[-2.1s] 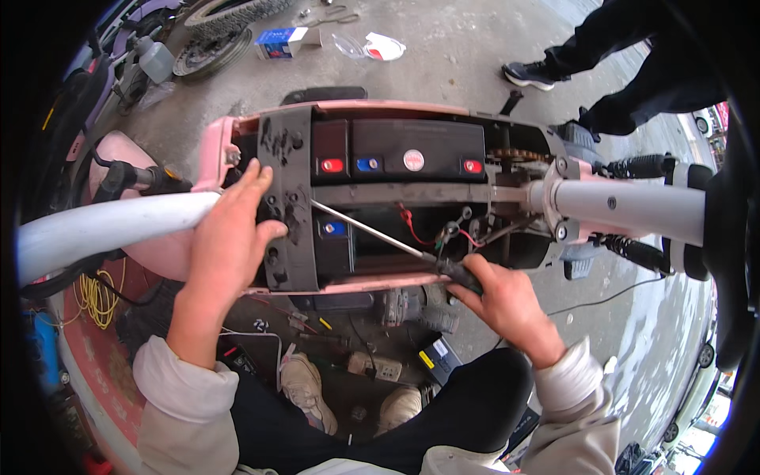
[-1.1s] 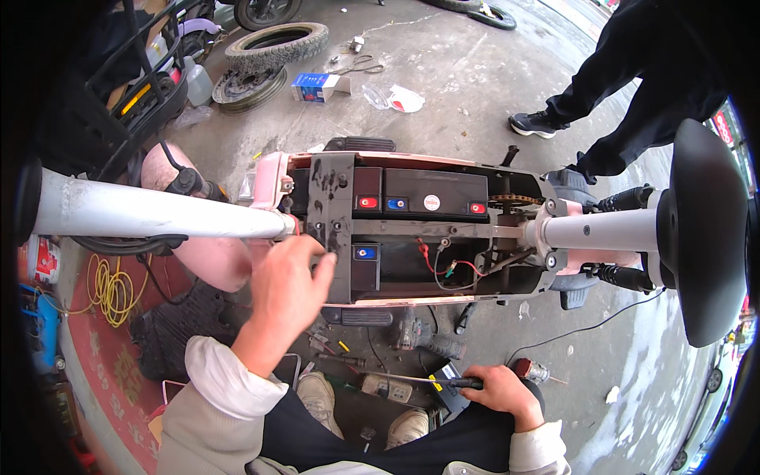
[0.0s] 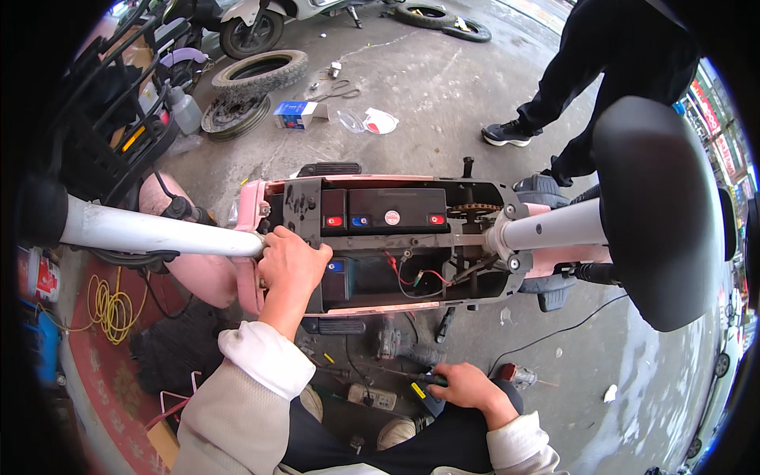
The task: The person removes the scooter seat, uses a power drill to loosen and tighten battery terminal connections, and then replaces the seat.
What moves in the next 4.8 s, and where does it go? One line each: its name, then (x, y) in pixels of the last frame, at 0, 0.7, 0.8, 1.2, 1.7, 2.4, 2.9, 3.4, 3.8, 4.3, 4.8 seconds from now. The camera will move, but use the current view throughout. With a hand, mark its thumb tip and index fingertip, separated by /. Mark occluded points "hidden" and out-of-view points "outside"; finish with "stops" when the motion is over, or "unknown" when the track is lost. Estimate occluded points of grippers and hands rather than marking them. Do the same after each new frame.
long screwdriver with black handle: (417, 376) (409, 355) (411, 353) hidden hidden hidden hidden hidden hidden hidden hidden
teal and black battery: hidden hidden hidden (179, 436) (203, 422) (170, 421) (124, 416) (329, 346) (380, 297) (399, 282) (387, 278)
red and black battery leads with green connector: (418, 277) (418, 277) (418, 277) (418, 277) (415, 276) (411, 274) (399, 271) (526, 304) (488, 332) (444, 294) (444, 294)
red cardboard box with handles: (170, 435) (195, 428) (196, 428) (207, 425) (231, 422) (216, 410) stops
left hand: (321, 247)/(280, 237) (321, 254)/(279, 246) (319, 260)/(279, 253) (148, 405)/(150, 411) (205, 437)/(182, 434) (177, 444)/(144, 430) unknown
right hand: (431, 389)/(437, 377) (420, 362)/(425, 352) (425, 359)/(432, 350) (372, 352)/(383, 338) (366, 362)/(371, 347) (405, 303)/(434, 272) (406, 282)/(428, 263) (527, 285)/(509, 294) (478, 330)/(497, 301) (401, 356)/(403, 345) (371, 356)/(390, 317)

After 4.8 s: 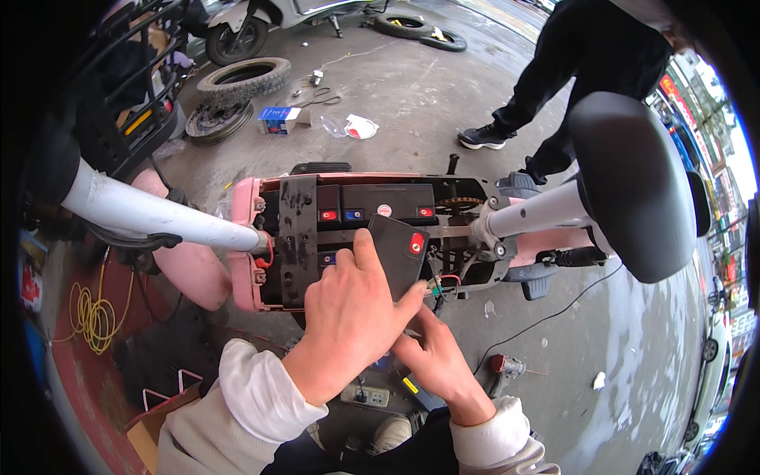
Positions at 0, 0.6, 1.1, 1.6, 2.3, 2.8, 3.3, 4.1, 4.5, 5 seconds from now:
teal and black battery: (389, 264) (387, 295) (394, 314) (403, 328) (410, 250) (413, 262) (412, 261) (396, 270) stops
red and black battery leads with green connector: (437, 286) (437, 286) (409, 264) (507, 251) (514, 244) (515, 246) (516, 249) (455, 253) (427, 266) (427, 266)
left hand: (409, 288)/(355, 232) (356, 291)/(422, 262) (386, 299)/(410, 299) (350, 333)/(404, 300) (374, 267)/(385, 192) (378, 284)/(385, 213) (383, 281)/(395, 225) (400, 367)/(387, 356) (389, 425)/(367, 416) (346, 425)/(350, 420)
right hand: (381, 337)/(393, 302) (351, 317)/(415, 282) (417, 284)/(421, 277) (500, 250)/(490, 253) (510, 253)/(503, 259) (511, 256)/(502, 260) (511, 257)/(501, 261) (463, 262)/(455, 256) (529, 300)/(526, 316) (479, 353)/(480, 344)

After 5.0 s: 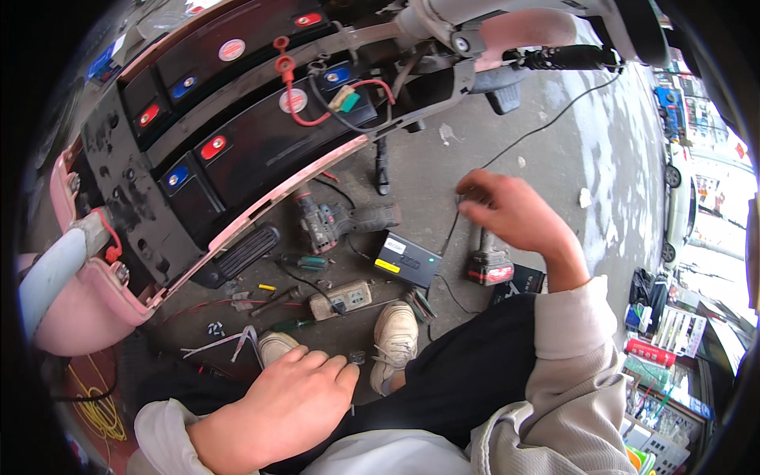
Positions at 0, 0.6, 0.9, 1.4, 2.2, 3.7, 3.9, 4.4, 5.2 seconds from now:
grey and red cordless drill with long bit: (338, 221) (342, 224) (449, 296) (454, 316) (554, 202) (561, 192) (547, 204) (534, 186) outside
red and black battery leads with green connector: (341, 101) (341, 101) (341, 101) (341, 101) (341, 101) (340, 100) (331, 77) (341, 76) (335, 70)
small silver terminal screw: hidden hidden hidden hidden (194, 71) (337, 13) (345, 38) (311, 35) outside
left hand: (336, 395)/(338, 383) (257, 405)/(257, 378) (207, 328)/(201, 322) (220, 326)/(215, 320) (160, 71)/(190, 50) (299, 83)/(283, 73) (298, 55)/(291, 47) (315, 50)/(312, 43) (303, 60)/(300, 57)
right hand: (467, 208)/(463, 192) (373, 230)/(359, 202) (468, 331)/(456, 285) (477, 374)/(457, 328) (550, 253)/(496, 230) (520, 234)/(502, 193) (507, 244)/(500, 205) (487, 228)/(489, 180) (572, 53)/(552, 26)

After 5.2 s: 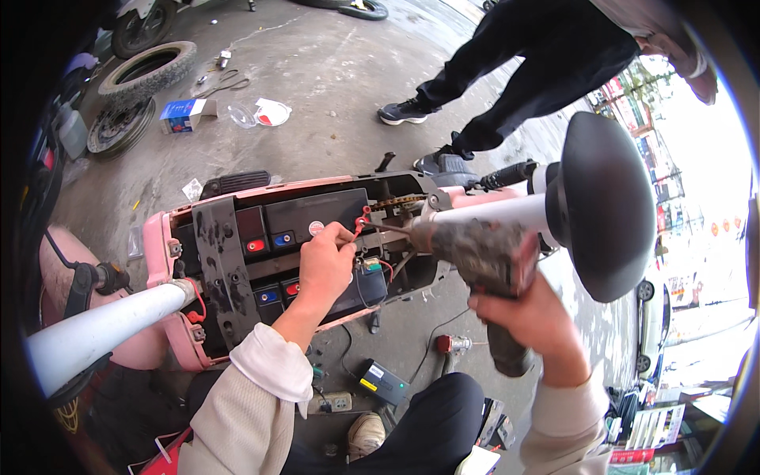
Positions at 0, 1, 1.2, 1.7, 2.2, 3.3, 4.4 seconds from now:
grey and red cordless drill with long bit: (489, 264) (464, 220) (463, 206) (461, 205) (388, 308) (474, 352) (475, 361)
red and black battery leads with green connector: (369, 261) (370, 266) (367, 264) (366, 263) (358, 234) (364, 260) (364, 260)
left hand: (350, 244)/(347, 239) (346, 242)/(346, 241) (344, 241)/(345, 240) (344, 241)/(345, 241) (342, 235)/(342, 235) (204, 385)/(196, 385) (326, 281)/(330, 274)
right hand: (474, 298)/(476, 275) (450, 268)/(460, 275) (449, 263)/(455, 263) (448, 262)/(457, 267) (428, 328)/(429, 319) (474, 378)/(443, 358) (469, 394)/(440, 375)

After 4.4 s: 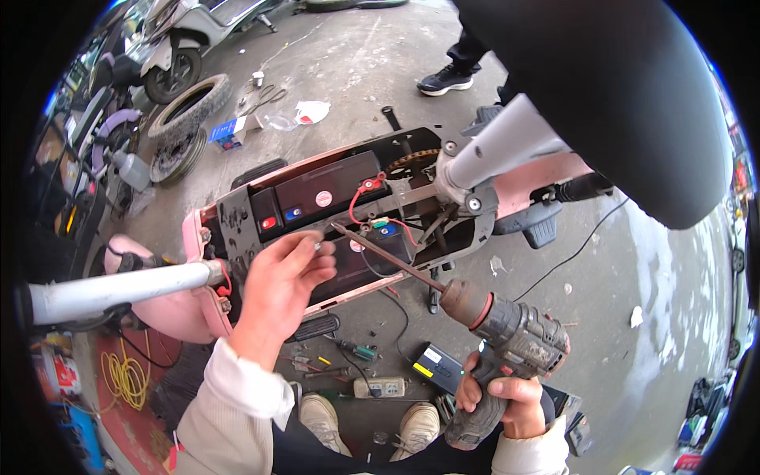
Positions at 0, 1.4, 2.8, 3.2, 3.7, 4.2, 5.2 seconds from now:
grey and red cordless drill with long bit: (513, 344) (493, 340) (523, 333) (525, 331) (524, 327) (523, 319) (523, 328)
red and black battery leads with green connector: (376, 222) (376, 222) (376, 224) (377, 222) (394, 222) (384, 222) (383, 224)
small silver terminal screw: (318, 245) (340, 231) (361, 184) (363, 182) (364, 181) (364, 178) (388, 198)
left hand: (314, 243)/(324, 237) (316, 213)/(328, 226) (356, 224)/(367, 215) (353, 236)/(371, 218) (386, 219)/(386, 212) (375, 236)/(381, 224) (382, 237)/(378, 219)
right hand: (497, 389)/(468, 359) (466, 378)/(453, 344) (489, 375)/(473, 340) (493, 369)/(474, 337) (495, 361)/(478, 329) (493, 356)/(478, 323) (490, 361)/(484, 328)

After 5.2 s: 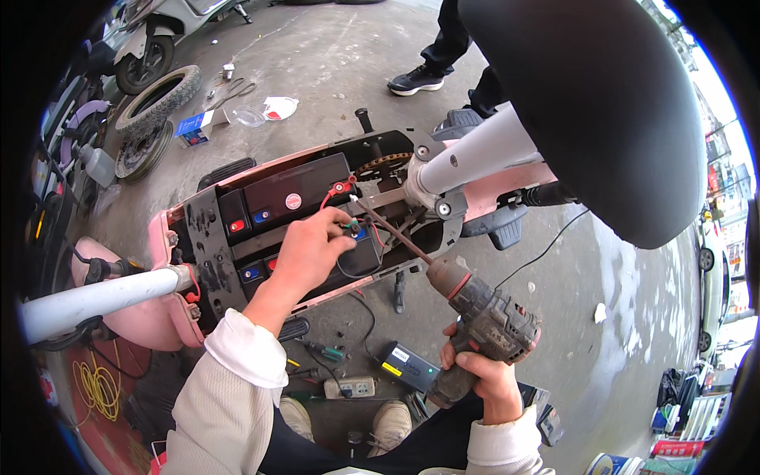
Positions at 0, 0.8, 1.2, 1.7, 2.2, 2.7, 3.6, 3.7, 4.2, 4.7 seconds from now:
grey and red cordless drill with long bit: (492, 329) (487, 342) (491, 332) (421, 212) (430, 217) (427, 269) (491, 320) (481, 319) (471, 312) (470, 308)
small silver terminal screw: (353, 198) (356, 238) (364, 238) (354, 236) (354, 237) (354, 236) (354, 236) (354, 236) hidden hidden
left hand: (349, 240)/(344, 221) (351, 252)/(343, 241) (350, 254)/(346, 242) (349, 253)/(343, 242) (352, 255)/(344, 245) (346, 252)/(339, 245) (336, 223)/(332, 220) (335, 221)/(330, 218) (350, 230)/(356, 216) (335, 237)/(339, 230)
right hand: (461, 361)/(453, 329) (465, 375)/(464, 339) (466, 372)/(471, 331) (451, 270)/(456, 259) (452, 275)/(457, 262) (463, 292)/(466, 275) (463, 346)/(456, 317) (453, 350)/(448, 318) (448, 349)/(440, 315) (448, 344)/(443, 308)

